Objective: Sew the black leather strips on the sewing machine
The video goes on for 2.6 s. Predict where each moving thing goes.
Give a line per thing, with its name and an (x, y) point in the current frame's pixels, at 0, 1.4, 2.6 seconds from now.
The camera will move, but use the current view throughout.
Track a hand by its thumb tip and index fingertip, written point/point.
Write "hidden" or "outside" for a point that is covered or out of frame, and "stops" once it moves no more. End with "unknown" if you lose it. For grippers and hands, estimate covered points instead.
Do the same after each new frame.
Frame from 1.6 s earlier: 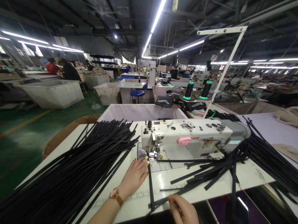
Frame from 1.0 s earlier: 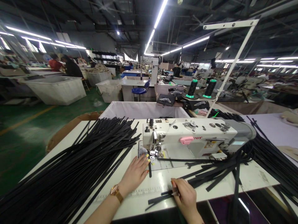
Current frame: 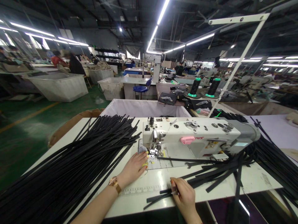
left hand: (146, 165)/(150, 157) (145, 150)/(145, 150) (144, 161)/(147, 163)

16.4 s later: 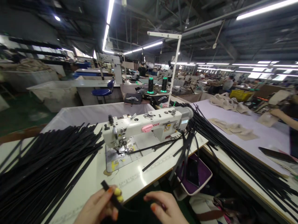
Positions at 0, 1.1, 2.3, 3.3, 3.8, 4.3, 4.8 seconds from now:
black leather strip: (113, 198) (121, 173) (122, 175) (122, 172) (122, 168) (121, 171) (123, 179)
small thread snips: hidden (124, 161) (124, 163) (125, 165) (130, 177) (123, 164) (113, 158)
left hand: (116, 187)/(118, 194) (114, 162)/(118, 155) (113, 163)/(119, 156) (114, 162)/(119, 153) unknown
right hand: (154, 208)/(149, 201) (118, 164)/(118, 160) (119, 165)/(118, 162) (119, 167)/(119, 163) (123, 177)/(121, 179) (124, 165)/(123, 164) (111, 152)/(110, 156)

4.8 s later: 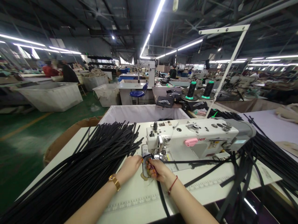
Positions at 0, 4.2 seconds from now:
left hand: (141, 159)/(141, 163) (155, 176)/(156, 166)

